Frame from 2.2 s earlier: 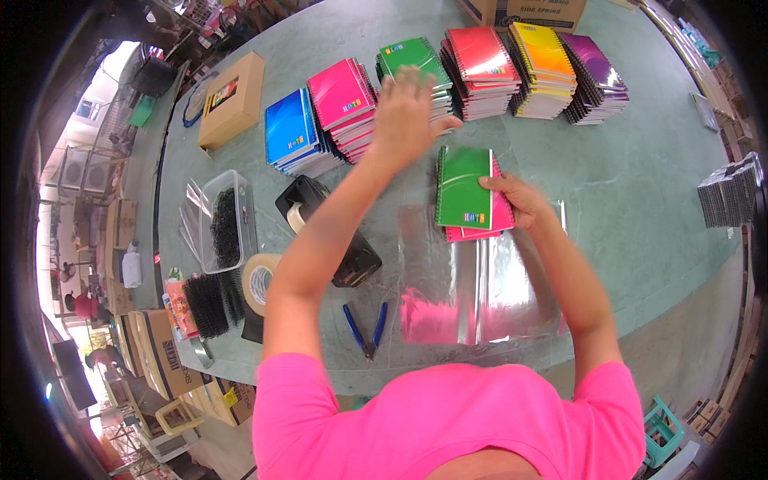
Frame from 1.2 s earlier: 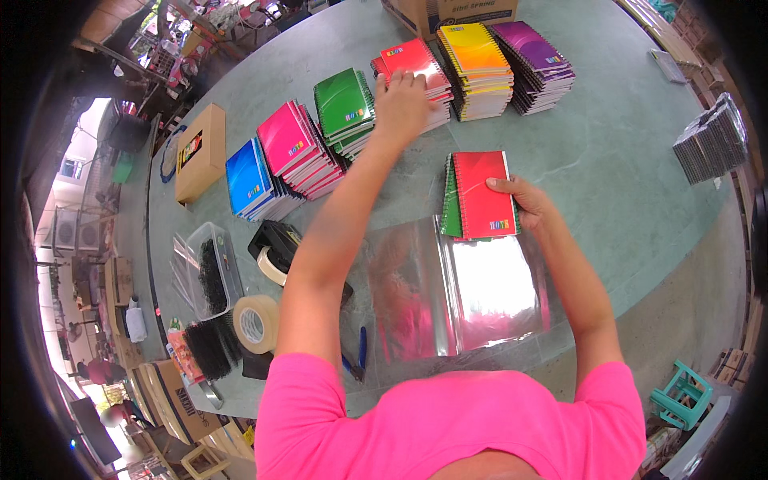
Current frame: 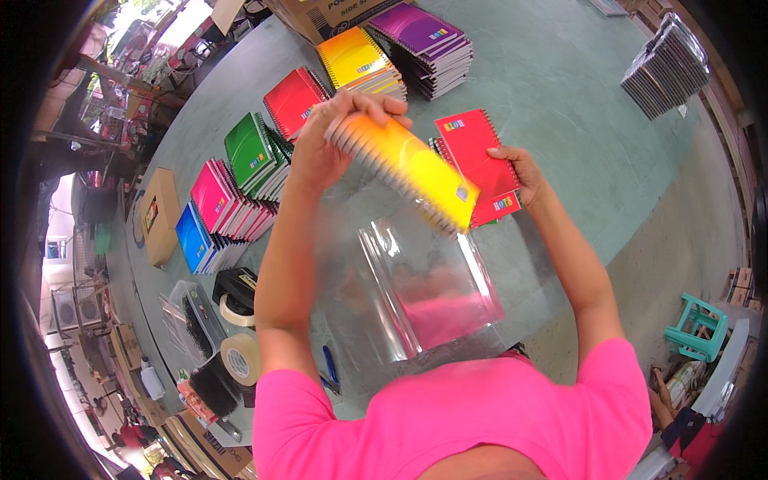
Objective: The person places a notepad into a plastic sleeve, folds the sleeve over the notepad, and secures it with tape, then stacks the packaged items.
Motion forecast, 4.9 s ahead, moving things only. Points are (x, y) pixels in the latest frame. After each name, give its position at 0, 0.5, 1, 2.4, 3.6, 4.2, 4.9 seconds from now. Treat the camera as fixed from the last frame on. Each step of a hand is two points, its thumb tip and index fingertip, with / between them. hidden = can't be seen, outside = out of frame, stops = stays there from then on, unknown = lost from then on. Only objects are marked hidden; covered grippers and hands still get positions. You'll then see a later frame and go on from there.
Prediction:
stack of assorted spiral notepads: (478, 166) (475, 184) (501, 162) (472, 272) (395, 305) (420, 290) (399, 280)
left hand: (362, 107)/(385, 123) (389, 65)/(361, 45) (453, 84)/(457, 69) (440, 289)/(453, 264) (413, 318)/(368, 295) (424, 306)/(384, 282) (419, 307)/(408, 278)
right hand: (489, 146)/(467, 152) (484, 175)/(460, 173) (508, 134)/(486, 147) (460, 213)/(440, 239) (401, 338)/(395, 275) (425, 303)/(412, 255) (397, 279)/(432, 272)

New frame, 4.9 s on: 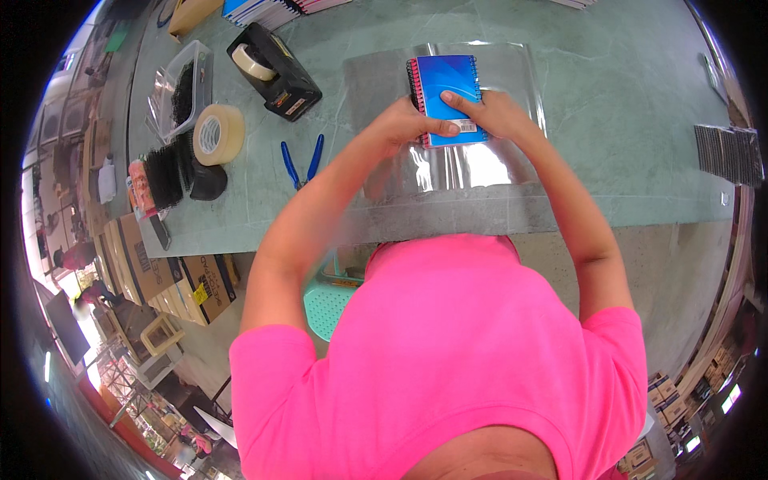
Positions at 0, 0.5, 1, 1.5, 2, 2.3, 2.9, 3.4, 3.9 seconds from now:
clear plastic wrapping sheet: (444, 120) (444, 120) (444, 120) (453, 119) (462, 119) (455, 113) (455, 113) (442, 114) (431, 120)
left hand: (457, 132)/(450, 109) (433, 97)/(419, 108) (522, 174)/(510, 171) (514, 169)/(512, 167) unknown
right hand: (444, 99)/(470, 124) (437, 103)/(474, 117) (556, 72)/(549, 102) (532, 118)/(523, 155) (508, 107)/(510, 119) (506, 107)/(511, 122) (436, 122)/(446, 124) (426, 152)/(433, 128) (447, 145)/(437, 98)

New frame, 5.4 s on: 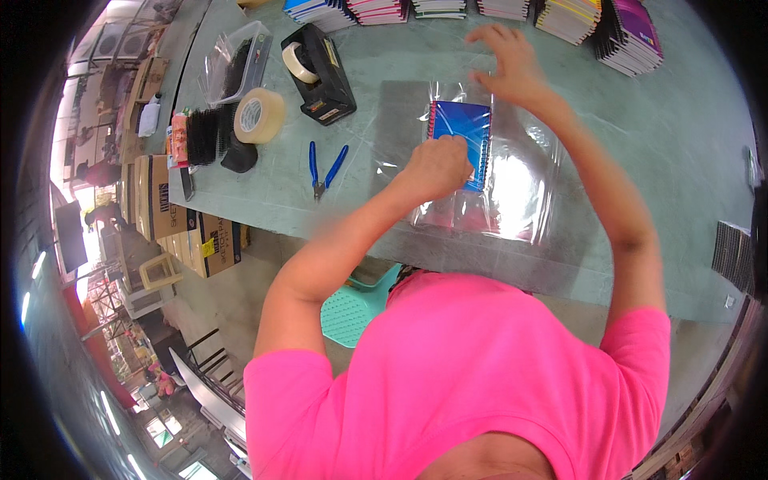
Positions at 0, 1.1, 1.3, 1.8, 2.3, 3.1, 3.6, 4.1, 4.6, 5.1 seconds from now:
clear plastic wrapping sheet: (460, 156) (464, 155) (461, 157) (456, 155) (461, 148) (456, 156) (458, 155) (454, 143) (459, 139) (462, 140)
left hand: (463, 164)/(448, 157) (337, 121)/(333, 129) (411, 116)/(404, 123) (445, 139)/(422, 113) (460, 180)/(444, 109) (411, 174)/(436, 169) (454, 139)/(464, 125) (456, 160)/(447, 76) (446, 146)/(456, 124) (445, 139)/(454, 102)
right hand: (469, 89)/(457, 62) (465, 157)/(467, 104) (460, 158)/(472, 96) (468, 141)/(505, 102) (458, 167)/(482, 121) (482, 173)/(471, 150) (466, 174)/(456, 158) (455, 176)/(465, 153) (473, 142)/(471, 119) (462, 150)/(475, 112)

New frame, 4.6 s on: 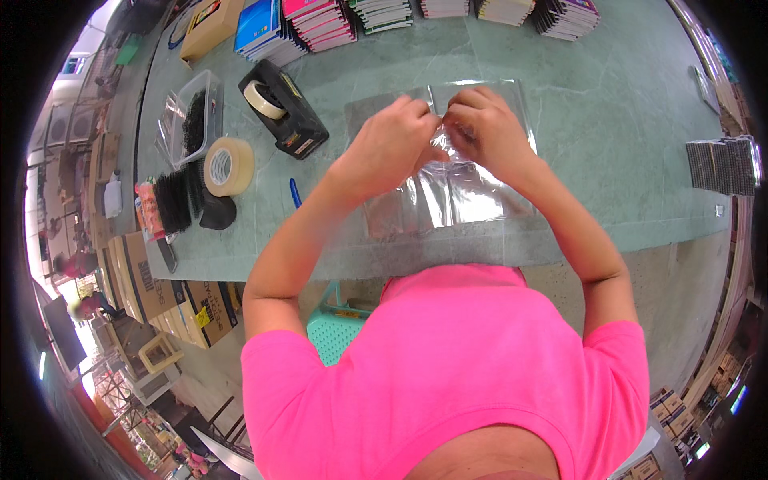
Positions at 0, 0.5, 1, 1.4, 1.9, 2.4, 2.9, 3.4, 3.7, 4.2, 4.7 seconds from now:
stack of assorted spiral notepads: (442, 134) (444, 134) (440, 137) (435, 142) (442, 143) (440, 146) (438, 140) (434, 125) (430, 137) (435, 144) (425, 145)
clear plastic wrapping sheet: (442, 138) (444, 138) (440, 140) (436, 144) (441, 148) (439, 152) (439, 145) (411, 123) (430, 137) (436, 148) (427, 155)
left hand: (431, 148)/(435, 125) (429, 142)/(429, 104) (429, 164)/(429, 146) (424, 167)/(423, 155) (276, 112)/(281, 126) (393, 156)/(401, 167) (438, 172)/(428, 185) (432, 176)/(413, 134) (413, 119)/(401, 104) (443, 165)/(431, 123) (403, 213)/(416, 201)
right hand: (455, 138)/(447, 116) (447, 147)/(449, 109) (463, 160)/(450, 140) (451, 159)/(434, 143) (453, 153)/(437, 133) (445, 155)/(444, 109) (433, 141)/(424, 92) (482, 149)/(463, 75) (434, 136)/(429, 111) (448, 174)/(463, 130) (452, 171)/(430, 152)

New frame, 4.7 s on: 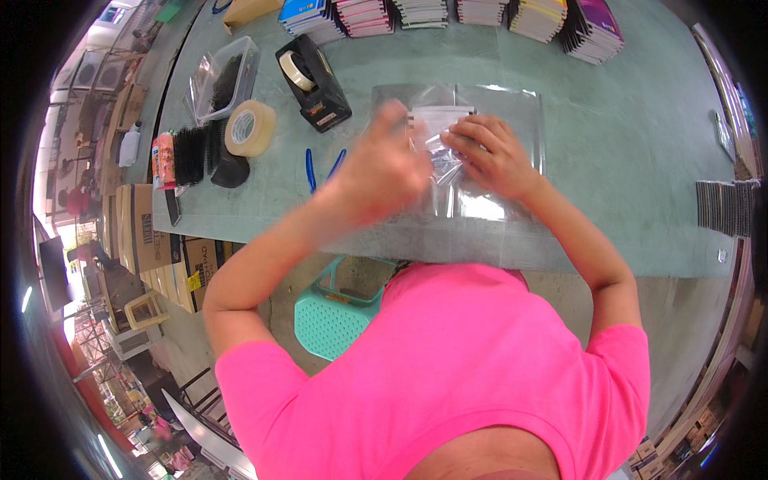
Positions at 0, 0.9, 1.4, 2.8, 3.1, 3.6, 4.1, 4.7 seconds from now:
stack of assorted spiral notepads: (442, 130) (442, 131) (440, 132) (438, 140) (430, 138) (428, 141) (437, 145) (452, 134)
left hand: (411, 187)/(425, 177) (422, 109)/(423, 88) (440, 158)/(445, 131) (433, 168)/(436, 154) (425, 164)/(427, 152) (309, 82)/(309, 90) (394, 150)/(398, 159) (442, 162)/(410, 126)
right hand: (463, 162)/(446, 138) (464, 164)/(447, 147) (464, 167)/(453, 144) (462, 163)/(450, 134) (453, 156)/(430, 133) (460, 158)/(433, 137) (451, 155)/(431, 120) (447, 131)/(459, 112)

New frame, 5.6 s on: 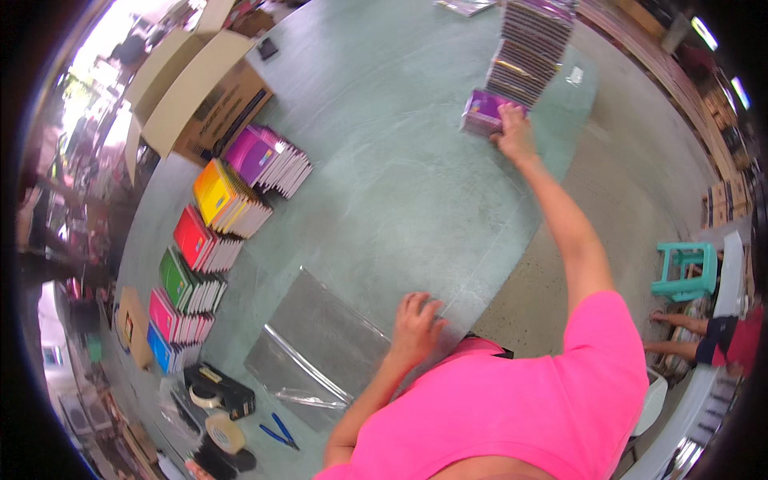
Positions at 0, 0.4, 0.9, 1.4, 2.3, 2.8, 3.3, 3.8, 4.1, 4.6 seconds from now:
blue-handled cutting pliers: (282, 434) (282, 434) (276, 423) (285, 409) stops
stack of blue, pink and green spiral notepads: hidden hidden hidden hidden (222, 339) (233, 323) (243, 326) (257, 313) (267, 303) (278, 298)
left hand: (440, 323)/(436, 305) (309, 342)/(299, 335) (289, 422)/(284, 423) (194, 379)/(188, 378) (174, 343)/(164, 335) (172, 325)/(161, 318) (176, 316)/(167, 310) (187, 286)/(176, 279) (241, 310)/(226, 298) (251, 293)/(239, 278)
right hand: (493, 138)/(499, 107) (484, 124)/(493, 95) (322, 394)/(298, 390) (299, 398)/(280, 388) (197, 316)/(208, 329) (223, 318)/(228, 316) (227, 316)/(234, 312) (246, 298)/(246, 300) (253, 291)/(254, 292) (262, 279)/(259, 285)

